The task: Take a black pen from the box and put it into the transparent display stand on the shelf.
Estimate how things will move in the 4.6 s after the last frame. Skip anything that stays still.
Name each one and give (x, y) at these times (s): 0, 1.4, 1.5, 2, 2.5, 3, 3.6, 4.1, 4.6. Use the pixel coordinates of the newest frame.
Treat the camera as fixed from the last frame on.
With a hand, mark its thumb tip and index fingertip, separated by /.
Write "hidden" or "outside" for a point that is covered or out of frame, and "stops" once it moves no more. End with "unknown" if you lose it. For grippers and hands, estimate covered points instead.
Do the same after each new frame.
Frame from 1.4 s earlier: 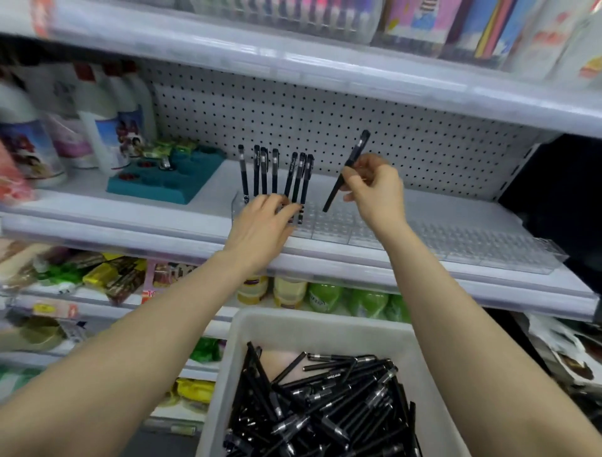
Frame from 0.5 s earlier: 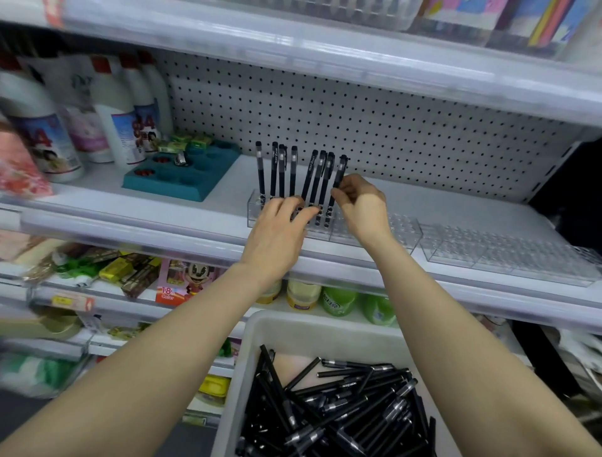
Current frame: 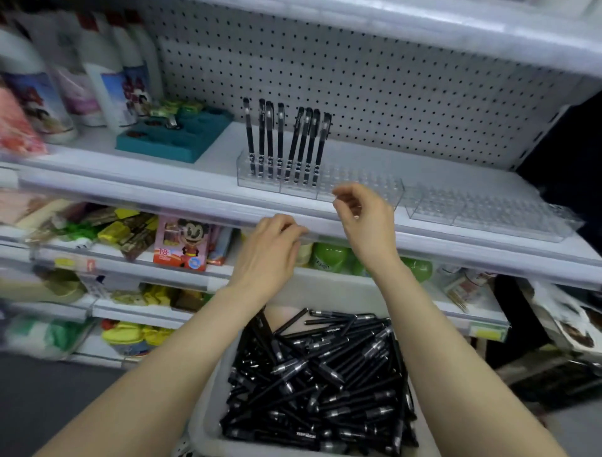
black pen: hidden (338, 276) (341, 275) (355, 201) (343, 120) (332, 150) stops
left hand: (294, 244)/(302, 230) (317, 289)/(312, 287) (318, 280)/(314, 278) (313, 195)/(314, 157) (301, 193)/(303, 167) (295, 196)/(303, 168) (304, 219)/(314, 192) (294, 287)/(301, 263) (304, 281)/(306, 260)
right hand: (339, 202)/(334, 195) (355, 268)/(350, 265) (354, 272)/(352, 269) (352, 204)/(350, 193) (342, 123)/(343, 122) (331, 153)/(334, 155) (347, 183)/(345, 172) (337, 314)/(342, 315) (342, 271)/(345, 267)

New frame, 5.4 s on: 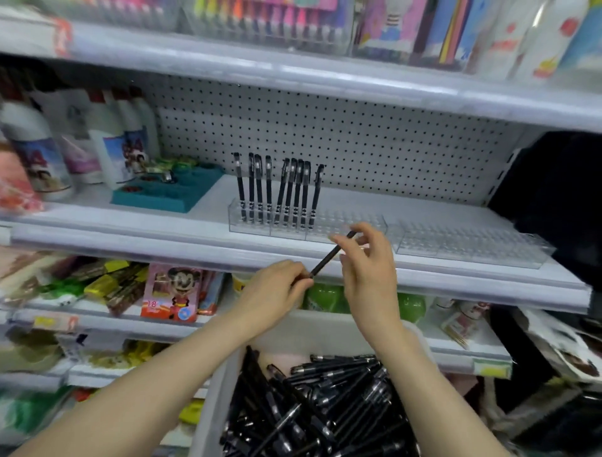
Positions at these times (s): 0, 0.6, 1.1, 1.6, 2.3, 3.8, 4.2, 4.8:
black pen: (332, 253) (363, 171) (326, 197) stops
black pen: hidden hidden hidden hidden hidden (363, 203) (351, 173) (335, 197)
left hand: (312, 279)/(308, 282) (296, 226)/(297, 206) (296, 231)/(298, 210) (292, 241)/(299, 214) (309, 312)/(313, 307) (309, 217)/(313, 198) (294, 233)/(304, 209) (292, 237)/(304, 211)
right hand: (346, 256)/(336, 234) (361, 176)/(360, 177) (324, 202)/(326, 203) (334, 207)/(338, 195) (322, 366)/(315, 361) (361, 202)/(362, 209) (350, 174)/(352, 176) (333, 202)/(337, 201)

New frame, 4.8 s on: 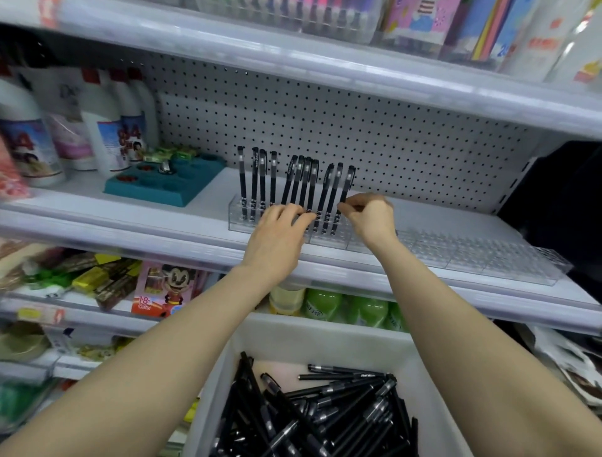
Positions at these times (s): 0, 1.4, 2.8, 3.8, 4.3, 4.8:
black pen: hidden hidden (385, 212) (352, 200) stops
left hand: (295, 239)/(310, 211) (315, 324)/(317, 315) (323, 223)/(323, 198) (307, 240)/(312, 213) (317, 319)/(317, 309) (300, 327)/(310, 315)
right hand: (341, 204)/(345, 202) (315, 385)/(313, 377) (388, 220)/(388, 214) (351, 206)/(353, 204) (343, 305)/(340, 305) (333, 384)/(332, 380)

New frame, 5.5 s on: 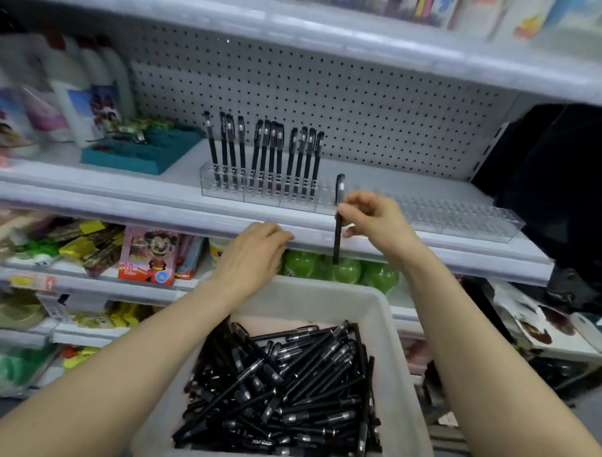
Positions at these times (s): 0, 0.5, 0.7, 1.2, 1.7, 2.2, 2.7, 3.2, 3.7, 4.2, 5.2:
black pen: (339, 219) (349, 138) (334, 145) (328, 169) stops
black pen: hidden hidden hidden hidden hidden hidden (290, 321) (324, 236) (368, 146) (337, 168) (338, 168)
left hand: (280, 247)/(290, 233) (290, 204)/(293, 176) (290, 204)/(292, 178) (288, 206)/(293, 177) (276, 277)/(281, 263) (268, 286)/(274, 273) (278, 285)/(286, 274) (306, 260)/(305, 262) (298, 204)/(300, 177) (294, 208)/(298, 182) (272, 294)/(276, 273)
right hand: (340, 210)/(338, 211) (357, 131)/(356, 131) (339, 138)/(338, 137) (331, 168)/(334, 162) (311, 267)/(308, 267) (293, 339)/(298, 335) (301, 324)/(298, 318) (314, 247)/(321, 241) (371, 146)/(369, 145) (338, 168)/(338, 167) (305, 319)/(300, 318)

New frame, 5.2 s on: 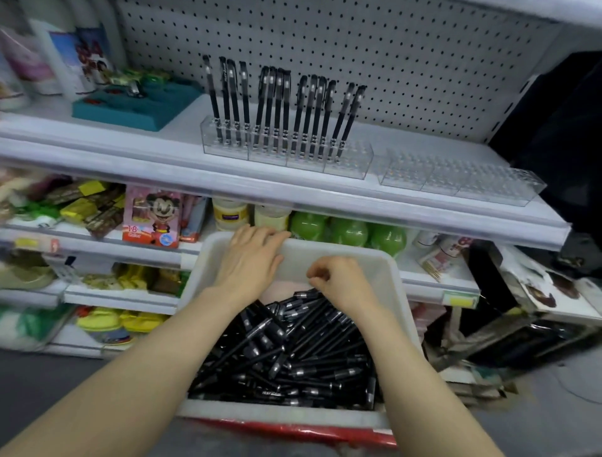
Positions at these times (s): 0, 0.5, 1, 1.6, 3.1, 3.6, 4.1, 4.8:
black pen: hidden (317, 284) (353, 190) (384, 94) (358, 124) stops
black pen: hidden hidden hidden hidden hidden (308, 295) (333, 203) (387, 93)
left hand: (279, 255)/(283, 234) (277, 257)/(285, 233) (299, 204)/(306, 195) (312, 164)/(312, 133) (280, 256)/(282, 235) (299, 251)/(303, 232) (325, 209)/(315, 210) (312, 172)/(312, 140)
right hand: (312, 280)/(307, 279) (308, 286)/(306, 281) (355, 185)/(356, 172) (389, 87)/(385, 89) (325, 276)/(319, 277) (323, 260)/(324, 262) (340, 211)/(341, 201) (382, 101)/(381, 105)

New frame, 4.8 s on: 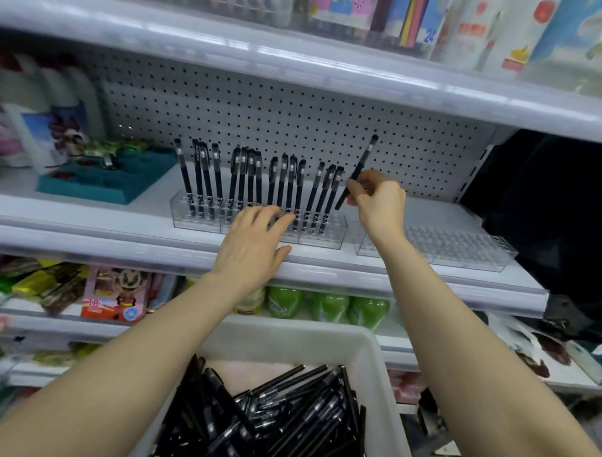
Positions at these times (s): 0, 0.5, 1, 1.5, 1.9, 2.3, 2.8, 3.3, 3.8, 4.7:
black pen: (357, 172) (338, 199) stops
black pen: hidden hidden hidden hidden (284, 390) (281, 377) (261, 207) (193, 151) (184, 176) (184, 179)
left hand: (286, 247)/(286, 214) (287, 248)/(287, 214) (282, 259)/(287, 223) (249, 341)/(254, 312) (250, 345)/(255, 313) (248, 330)/(257, 307) (179, 230)/(187, 207) (162, 220)/(176, 198) (160, 218)/(176, 197) (240, 329)/(247, 312)
right hand: (352, 179)/(351, 182) (336, 204)/(342, 211) (342, 216)/(350, 205) (286, 349)/(279, 348) (278, 391)/(271, 383) (298, 377)/(293, 372) (265, 216)/(265, 223) (195, 158)/(200, 159) (183, 185)/(192, 189) (260, 356)/(264, 367)

